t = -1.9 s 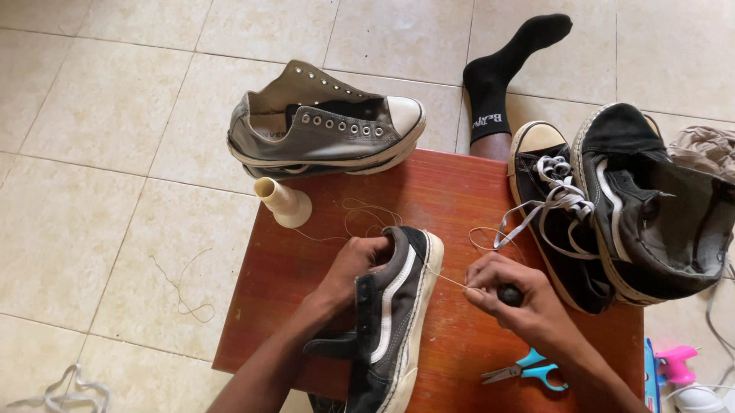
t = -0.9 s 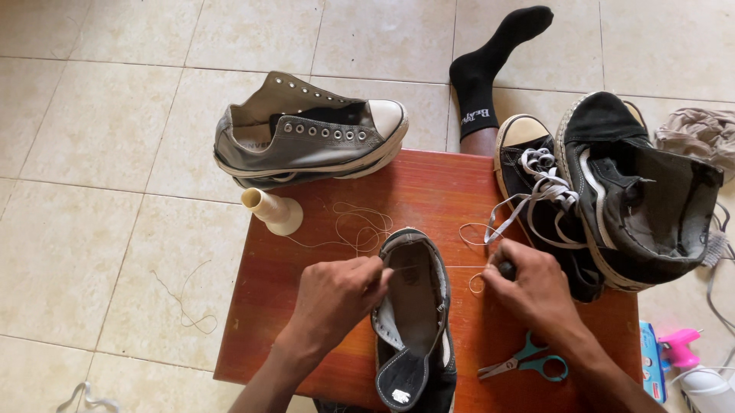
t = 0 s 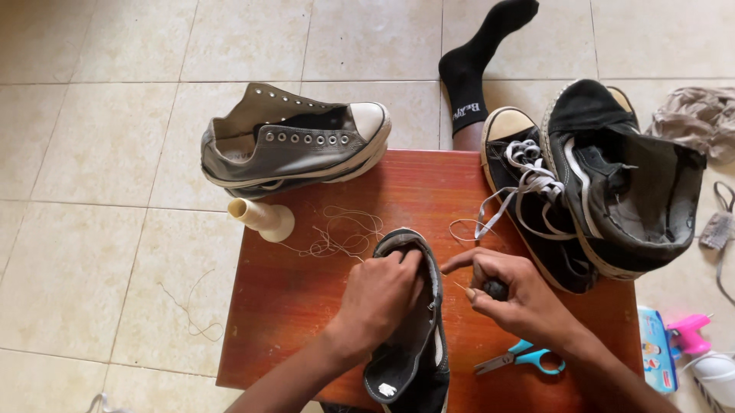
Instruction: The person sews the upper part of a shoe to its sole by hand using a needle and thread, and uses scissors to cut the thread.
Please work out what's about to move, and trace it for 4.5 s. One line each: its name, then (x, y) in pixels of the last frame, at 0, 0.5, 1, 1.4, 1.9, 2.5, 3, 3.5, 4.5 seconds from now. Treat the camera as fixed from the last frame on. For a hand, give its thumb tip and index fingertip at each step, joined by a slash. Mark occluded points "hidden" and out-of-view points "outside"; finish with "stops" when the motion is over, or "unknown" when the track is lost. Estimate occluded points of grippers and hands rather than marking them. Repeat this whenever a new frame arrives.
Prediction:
black sneaker with white side stripe: (411, 327) (392, 323) (392, 322) (390, 322) (388, 310) (385, 308) (390, 310) (422, 324) (388, 339)
black-handled stitching awl: (495, 288) (494, 291) (490, 293) (489, 294) (470, 274) (452, 265) (458, 269) (474, 269) (459, 306)
cream sewing thread: (459, 286) (437, 281) (432, 276) (430, 275) (444, 259) (426, 244) stops
left hand: (422, 274)/(411, 268) (389, 269)/(380, 278) (377, 272)/(398, 272) (376, 273)/(384, 281) (408, 273)/(409, 265) (394, 275)/(380, 277) (396, 278)/(389, 276) (435, 285)/(417, 287) (418, 304)/(400, 300)
right hand: (472, 298)/(485, 300) (463, 298)/(482, 308) (459, 297)/(480, 308) (458, 297)/(475, 310) (448, 273)/(428, 249) (428, 271)/(424, 259) (434, 272)/(430, 265) (453, 279)/(453, 275) (441, 307)/(445, 304)

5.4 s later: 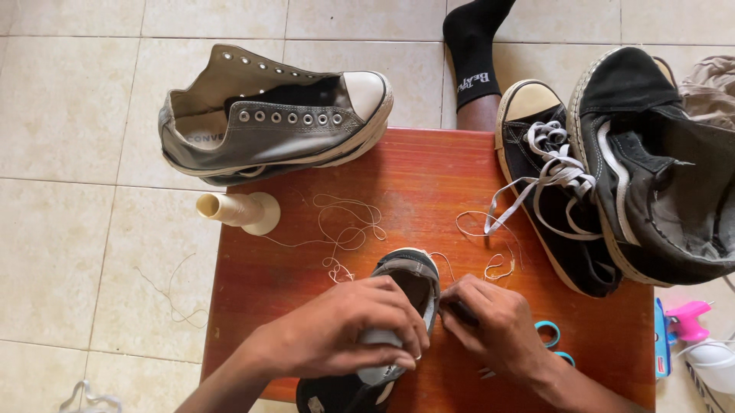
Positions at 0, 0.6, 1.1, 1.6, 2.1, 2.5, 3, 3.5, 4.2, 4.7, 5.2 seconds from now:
black sneaker with white side stripe: (381, 350) (388, 346) (387, 343) (389, 344) (390, 343) (389, 343) (384, 341) (375, 341) (366, 333) (358, 328) (344, 323)
black-handled stitching awl: (461, 312) (463, 314) (461, 311) (463, 311) (505, 304) (493, 310) (493, 320) (501, 301) (467, 309) (445, 305) (437, 300)
cream sewing thread: (446, 262) (448, 262) (448, 262) (447, 263) (457, 295) (450, 298) (444, 306) (446, 303) (428, 279) (418, 272) (407, 272)
left hand: (415, 367)/(415, 361) (401, 303)/(400, 308) (409, 300)/(402, 303) (407, 304)/(405, 297) (408, 298)/(404, 297) (412, 297)/(405, 292) (398, 292)/(396, 284) (397, 287)/(391, 284) (376, 288)/(375, 273) (367, 278)/(376, 269) (366, 271)/(387, 265)
right hand: (444, 309)/(447, 305) (441, 308)/(445, 306) (441, 308)/(444, 306) (442, 307)/(449, 304) (467, 303)/(512, 305) (451, 325)/(474, 312) (453, 321)/(467, 329) (467, 309)/(469, 313) (435, 297)/(427, 286) (425, 286)/(428, 282) (414, 282)/(416, 273)

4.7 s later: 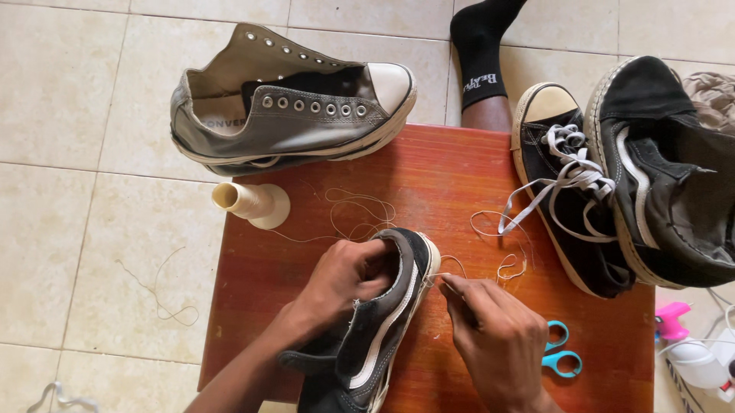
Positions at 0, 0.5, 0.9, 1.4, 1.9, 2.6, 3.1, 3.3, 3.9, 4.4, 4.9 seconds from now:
black sneaker with white side stripe: (370, 328) (361, 324) (352, 322) stops
black-handled stitching awl: (464, 306) (455, 301) (471, 314) (659, 368) (592, 303) (518, 305) (486, 288) (622, 355) (555, 292) (547, 281) (472, 262)
cream sewing thread: (441, 272) (431, 272) (429, 285) (521, 300) (488, 273) (453, 269) (442, 268) (468, 290) (473, 251) (465, 253) (439, 244)
left hand: (379, 277)/(388, 268) (384, 270)/(407, 264) (399, 275)/(408, 258) (396, 274)/(404, 256) (396, 273)/(407, 254) (396, 272)/(407, 255) (396, 275)/(408, 251) (396, 271)/(405, 252) (397, 275)/(407, 252) stops
right hand: (443, 286)/(446, 282) (431, 282)/(434, 273) (435, 305)/(445, 316) (676, 339)/(660, 346) (540, 275)/(546, 274) (467, 289)/(473, 291) (443, 275)/(450, 277) (553, 350)/(551, 331) (507, 273)/(519, 249) (500, 258)/(500, 261) (436, 262)/(432, 222)

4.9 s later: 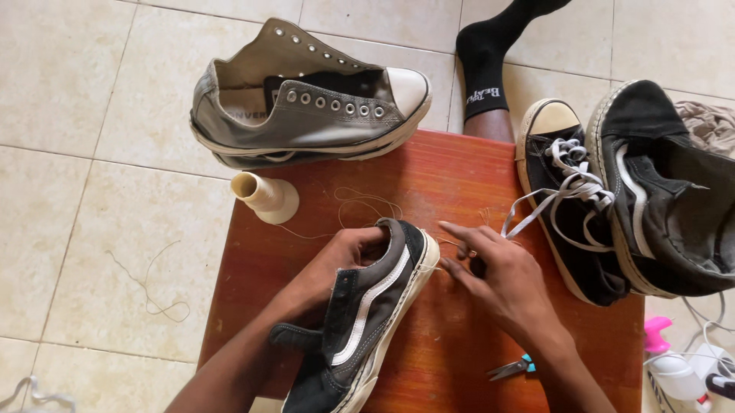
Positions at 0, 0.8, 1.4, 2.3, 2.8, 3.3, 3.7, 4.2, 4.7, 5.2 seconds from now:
black sneaker with white side stripe: (362, 319) (400, 333) (422, 336) (387, 322) (379, 309) (379, 307) (382, 312) (394, 332) stops
black-handled stitching awl: (478, 265) (535, 304) (522, 302) (530, 320) (503, 303) (482, 288) (484, 293) (484, 294) (477, 292) (473, 296)
cream sewing thread: (446, 247) (471, 296) (474, 289) (453, 289) (441, 265) (493, 254) stops
left hand: (408, 276)/(418, 253) (395, 292)/(439, 286) (433, 295)/(438, 289) (389, 279)/(382, 284) (398, 278)/(373, 273) (407, 282)/(397, 279) (413, 282)/(407, 276) (429, 295)/(413, 284) (426, 285)/(421, 285) (418, 286)/(421, 282)
right hand: (443, 265)/(440, 225) (505, 295)/(504, 310) (493, 298)/(495, 303) (498, 314)/(487, 320) (482, 296)/(464, 262) (456, 286)/(447, 268) (459, 288)/(453, 275) (467, 295)/(463, 287) (455, 293)/(463, 288) (453, 295)/(466, 293)

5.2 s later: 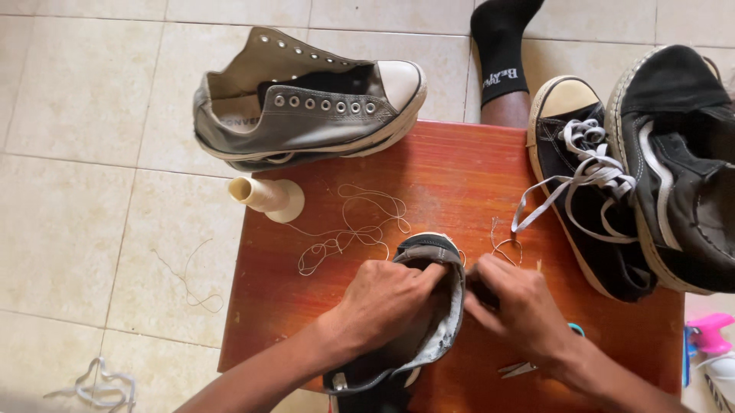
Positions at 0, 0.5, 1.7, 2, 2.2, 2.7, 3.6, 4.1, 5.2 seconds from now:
black sneaker with white side stripe: (404, 330) (376, 346) (377, 342) (373, 337) (372, 337) (373, 337) (375, 337) (375, 338) (371, 333)
black-handled stitching awl: (483, 294) (465, 340) (467, 332) (466, 330) (466, 331) (467, 330) (464, 328) (521, 310) (497, 336)
cream sewing thread: (501, 245) (501, 245) (506, 277) (502, 272) (502, 273) (502, 274) (502, 274) (471, 302) (452, 320)
left hand: (426, 283)/(429, 279) (408, 310)/(408, 311) (429, 314)/(423, 315) (418, 309)/(409, 316) (420, 306)/(414, 312) (415, 316)/(415, 320) (409, 307)/(407, 313) (420, 305)/(406, 316) (416, 303)/(394, 307)
right hand: (463, 292)/(476, 291) (448, 335)/(448, 326) (449, 329)/(446, 320) (448, 327)/(451, 321) (447, 325)/(453, 321) (450, 326)/(452, 317) (447, 313)/(471, 326) (481, 312)/(534, 313) (456, 341)/(477, 349)

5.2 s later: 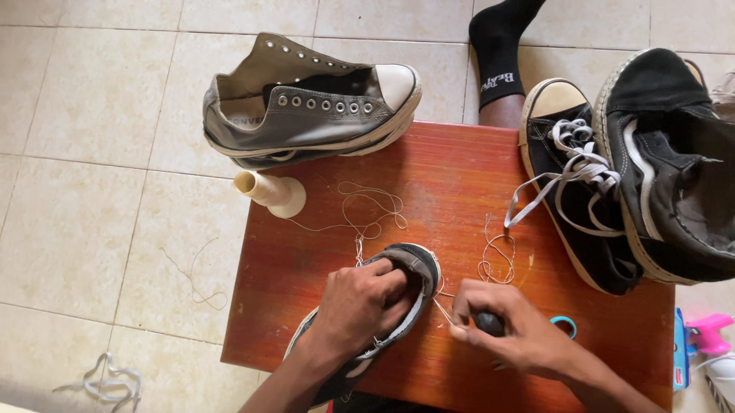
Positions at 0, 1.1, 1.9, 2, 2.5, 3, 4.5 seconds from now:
black-handled stitching awl: (487, 322) (479, 308) (561, 277) (578, 258) (540, 210) (490, 284) (469, 277)
cream sewing thread: (446, 310) (442, 289) (466, 286) (472, 268) (456, 238) (453, 246) (456, 244)
left hand: (411, 293)/(389, 297) (404, 288)/(376, 295) (405, 291)/(388, 294) (405, 291)/(388, 293) (408, 291)/(389, 294) (409, 291)/(385, 295) (392, 292)/(373, 294)
right hand: (448, 328)/(468, 336) (452, 303)/(445, 287) (517, 279)/(536, 299) (535, 249)/(540, 259) (487, 209)/(496, 142) (478, 279)/(452, 267) (446, 274)/(439, 258)

